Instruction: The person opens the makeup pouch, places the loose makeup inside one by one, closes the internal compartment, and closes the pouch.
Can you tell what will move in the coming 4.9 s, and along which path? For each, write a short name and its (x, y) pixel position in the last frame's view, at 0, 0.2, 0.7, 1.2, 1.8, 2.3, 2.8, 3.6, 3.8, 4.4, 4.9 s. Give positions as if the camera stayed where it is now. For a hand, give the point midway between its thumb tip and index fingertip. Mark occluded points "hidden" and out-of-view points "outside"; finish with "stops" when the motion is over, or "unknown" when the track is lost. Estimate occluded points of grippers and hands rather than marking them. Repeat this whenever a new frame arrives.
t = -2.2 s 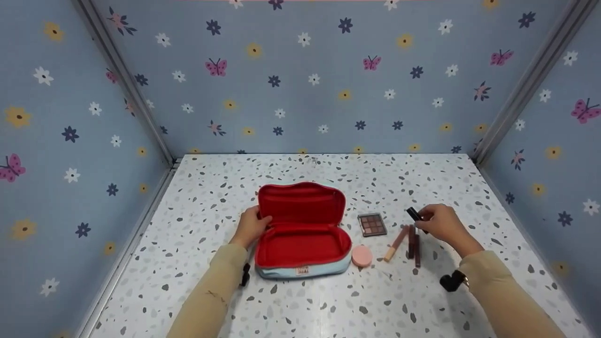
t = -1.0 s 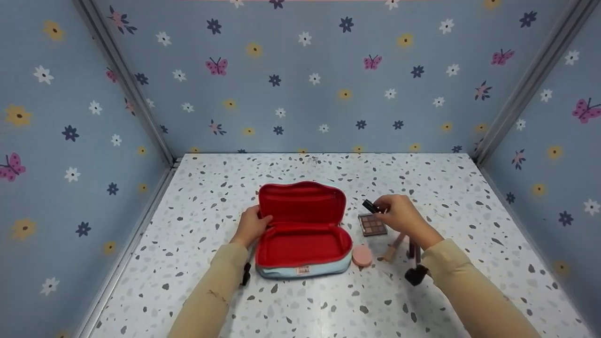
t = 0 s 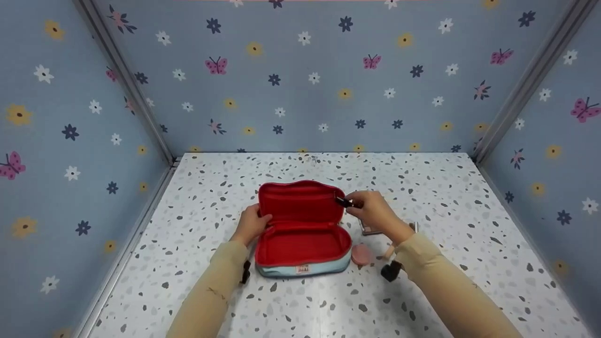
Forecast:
short black lipstick tube: (345, 202) (341, 201) (330, 196) (322, 194) (317, 191) (314, 196) (311, 197) (311, 199) (310, 203) (307, 216) (307, 216)
right hand: (338, 202) (336, 200) (326, 194) (319, 190) (313, 184) (307, 188) (303, 192) (308, 192) (308, 196) (310, 195) (330, 191)

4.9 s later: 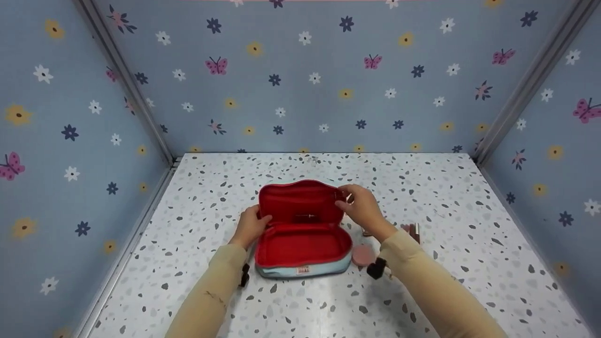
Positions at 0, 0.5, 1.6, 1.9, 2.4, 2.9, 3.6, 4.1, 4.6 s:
lip gloss with silver cap: (418, 235) (418, 235) (418, 235) (418, 235) (418, 235) (420, 246) (425, 246) (428, 246) (431, 238)
right hand: (330, 192) (350, 192) (390, 202) (397, 208) (407, 220) (411, 228) (411, 234) (412, 238) (416, 237)

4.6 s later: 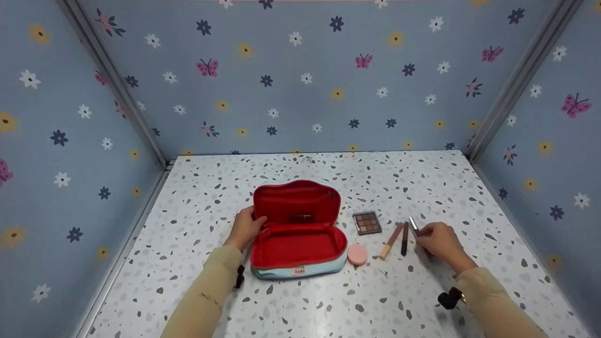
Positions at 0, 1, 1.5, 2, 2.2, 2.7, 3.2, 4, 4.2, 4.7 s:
lip gloss with silver cap: (420, 236) (401, 216) (388, 213) (375, 210) (370, 208) (357, 207) (345, 200) (328, 193) (325, 193) (319, 195)
right hand: (410, 235) (395, 214) (383, 212) (370, 207) (365, 205) (353, 204) (341, 198) (324, 189) (321, 189) (313, 190)

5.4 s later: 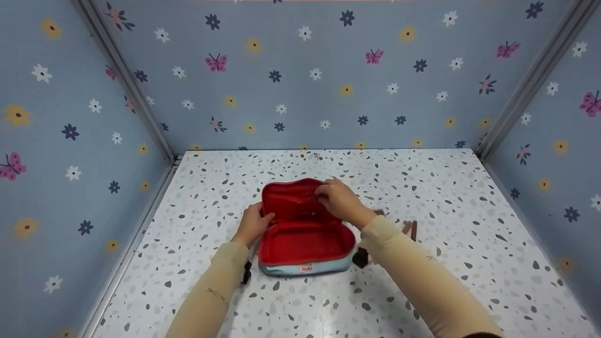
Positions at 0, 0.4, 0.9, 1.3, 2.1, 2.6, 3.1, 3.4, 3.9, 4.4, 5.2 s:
lip gloss with silver cap: (316, 197) (318, 194) (311, 199) (306, 202) (301, 208) stops
right hand: (311, 192) (322, 187) (319, 186) (314, 188) (317, 197) (317, 195) (331, 190) (343, 189) (361, 193) (376, 198) (396, 209)

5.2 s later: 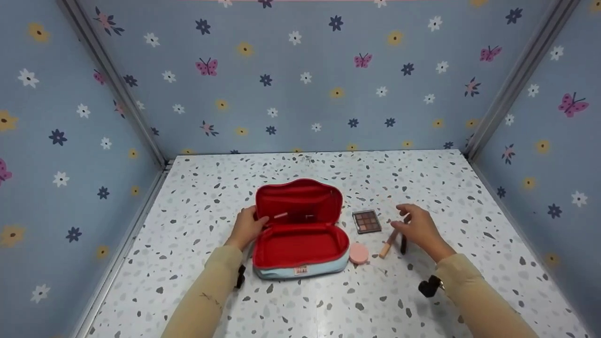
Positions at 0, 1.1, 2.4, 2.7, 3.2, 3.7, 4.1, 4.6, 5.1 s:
slim dark brown lipstick: (404, 242) (409, 237) (411, 217) (407, 214) (400, 214) (392, 217) (384, 215) (372, 212) (359, 207)
right hand: (387, 210) (396, 228) (400, 216) (397, 213) (391, 210) (383, 211) (376, 209) (365, 205) (353, 200)

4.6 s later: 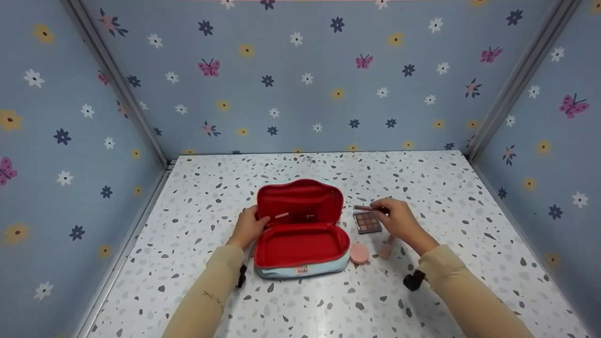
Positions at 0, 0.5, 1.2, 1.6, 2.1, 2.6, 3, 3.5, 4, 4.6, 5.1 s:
slim dark brown lipstick: (371, 208) (360, 204) (345, 195) (336, 190) (328, 190) (322, 193) (318, 196) (313, 197) (315, 195) (309, 202) (304, 209)
right hand: (365, 205) (354, 200) (340, 192) (331, 187) (322, 186) (316, 186) (311, 190) (303, 193) (311, 188) (309, 193) (311, 195)

